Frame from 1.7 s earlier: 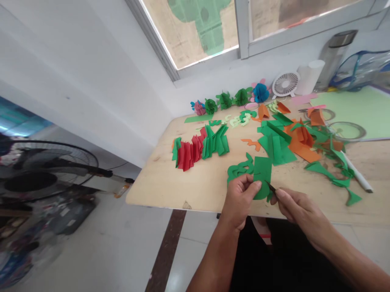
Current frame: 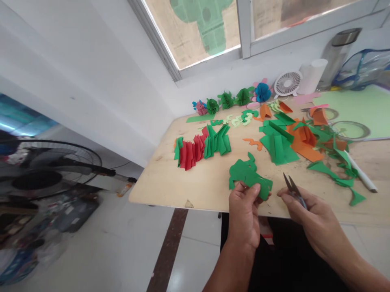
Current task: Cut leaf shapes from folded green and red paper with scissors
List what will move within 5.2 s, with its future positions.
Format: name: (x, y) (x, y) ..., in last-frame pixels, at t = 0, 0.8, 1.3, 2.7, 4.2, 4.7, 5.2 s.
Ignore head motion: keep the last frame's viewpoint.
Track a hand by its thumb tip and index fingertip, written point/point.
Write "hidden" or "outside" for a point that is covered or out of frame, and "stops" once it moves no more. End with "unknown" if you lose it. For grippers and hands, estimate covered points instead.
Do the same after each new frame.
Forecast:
folded green paper piece: (257, 183) (259, 188) (262, 189) (272, 195) stops
small black scissors: (294, 190) (292, 197) (290, 204) hidden hidden hidden hidden
left hand: (261, 183)/(258, 183) (256, 186)/(255, 189) (262, 187)/(262, 189) (271, 195)/(268, 208) (275, 193)/(269, 201) (273, 194)/(269, 200) (272, 192)/(270, 195)
right hand: (282, 195)/(280, 199) (292, 188)/(287, 207) (287, 198)/(296, 228) (282, 199)/(295, 225) (282, 195)/(291, 221) (282, 195)/(294, 222) (281, 197)/(295, 223)

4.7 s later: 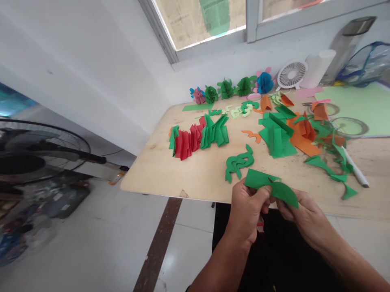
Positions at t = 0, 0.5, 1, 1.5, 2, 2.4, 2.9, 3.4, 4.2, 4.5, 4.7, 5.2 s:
folded green paper piece: (271, 186) (271, 186) (267, 187) (269, 189) (267, 189) (267, 190) (267, 191) (268, 193) (270, 193) stops
left hand: (272, 186)/(267, 192) (270, 185)/(268, 188) (267, 183)/(264, 185) (267, 182)/(266, 184) (267, 181)/(264, 185) (267, 181)/(264, 185) (269, 181)/(264, 186) (270, 184)/(269, 185) (270, 182)/(264, 188) stops
right hand: (280, 188)/(289, 214) (279, 190)/(290, 215) (276, 191)/(286, 215) (276, 187)/(278, 210) (277, 188)/(282, 211) (276, 189)/(282, 213) (276, 189)/(282, 213) (276, 189)/(286, 213) (277, 188)/(283, 210) (277, 189)/(286, 212) (277, 189)/(283, 211) (277, 188)/(280, 209)

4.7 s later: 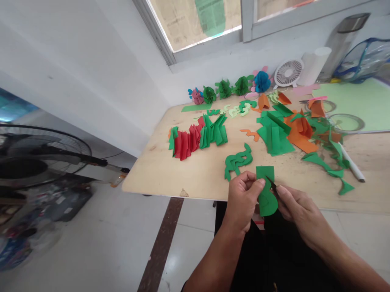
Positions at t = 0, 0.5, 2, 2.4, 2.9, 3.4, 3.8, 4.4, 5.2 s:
folded green paper piece: (267, 191) (268, 193) (267, 197) (267, 198) (267, 197) (270, 188) (266, 179) (261, 176) (264, 176)
small black scissors: (273, 187) (274, 187) (274, 187) (274, 186) (274, 184) (282, 174) (286, 185) (294, 168) (285, 193)
left hand: (267, 179)/(261, 186) (266, 177)/(261, 184) (268, 179)/(264, 186) (269, 178)/(264, 184) (270, 178)/(266, 185) (270, 169)/(266, 175) (254, 163)/(251, 169) (261, 175)/(262, 176) (264, 172)/(270, 176)
right hand: (274, 186)/(281, 207) (274, 185)/(278, 205) (273, 184)/(284, 206) (274, 183)/(285, 205) (274, 180)/(285, 203) (284, 172)/(286, 192) (274, 190)/(277, 196) (291, 173)/(282, 180) (286, 189)/(293, 216)

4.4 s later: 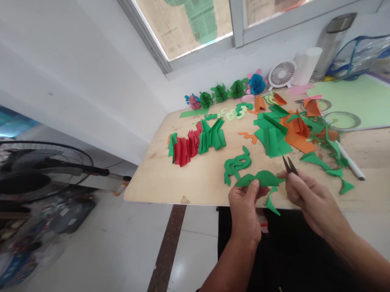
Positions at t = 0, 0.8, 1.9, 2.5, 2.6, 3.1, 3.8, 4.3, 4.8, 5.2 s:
folded green paper piece: (260, 179) (262, 180) (262, 181) (260, 181) (260, 181) (260, 179) (271, 179) (265, 172) (269, 172) (270, 173)
small black scissors: (292, 170) (284, 195) (282, 195) (280, 194) (280, 194) (279, 190) (297, 173) (284, 193) (279, 193) (278, 193)
left hand: (259, 179)/(261, 179) (262, 176)/(268, 180) (261, 177)/(267, 182) (259, 177)/(263, 179) (259, 178)/(263, 179) (258, 175)/(260, 179) (269, 185)/(266, 186) (266, 181)/(264, 180) (270, 184)/(269, 189) (271, 185)/(269, 192)
right hand: (289, 175)/(281, 182) (285, 191)/(293, 219) (283, 191)/(278, 210) (280, 191)/(279, 212) (280, 191)/(279, 212) (280, 189)/(280, 210) (277, 178)/(293, 191) (286, 189)/(282, 207) (280, 189)/(286, 217) (279, 189)/(286, 217)

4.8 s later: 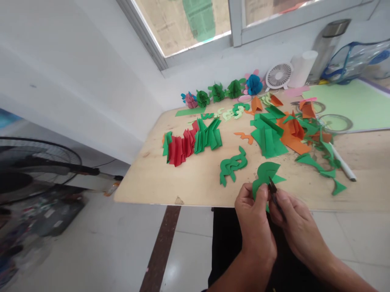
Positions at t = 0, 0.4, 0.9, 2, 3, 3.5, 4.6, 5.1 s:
folded green paper piece: (265, 174) (266, 174) (266, 174) (264, 175) (263, 177) (261, 182) (260, 185) (263, 187)
left hand: (266, 186)/(264, 191) (267, 186)/(265, 193) (267, 187)/(265, 194) (263, 179)/(260, 188) (262, 182)/(259, 188) (258, 181)/(255, 186) (256, 182)/(255, 189) (260, 183)/(259, 191)
right hand: (276, 191)/(281, 218) (275, 190)/(281, 218) (275, 190)/(281, 218) (274, 189)/(280, 214) (275, 190)/(273, 210) (274, 193)/(274, 213) (274, 196)/(279, 220) (274, 194)/(281, 218)

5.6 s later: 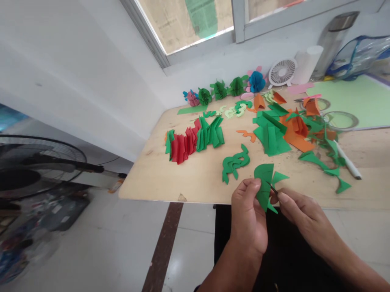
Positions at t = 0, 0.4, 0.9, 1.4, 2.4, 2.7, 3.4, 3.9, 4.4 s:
folded green paper piece: (264, 183) (267, 184) (267, 183) (266, 184) (267, 189) (269, 190) (274, 186) (276, 185) (266, 180)
small black scissors: (274, 191) (276, 191) (275, 189) (273, 188) hidden hidden hidden hidden (283, 179)
left hand: (259, 180)/(259, 187) (264, 181)/(261, 188) (264, 180)/(260, 187) (263, 183)/(260, 191) (261, 182)/(257, 187) (261, 183)/(259, 189) (264, 181)/(264, 186) (267, 179)/(265, 185) (260, 175)/(256, 179)
right hand: (277, 193)/(280, 213) (277, 192)/(287, 214) (276, 189)/(288, 213) (275, 190)/(287, 214) (275, 192)/(286, 216) (273, 191)/(283, 214) (274, 188)/(272, 204) (276, 187)/(277, 205) (287, 184)/(283, 199)

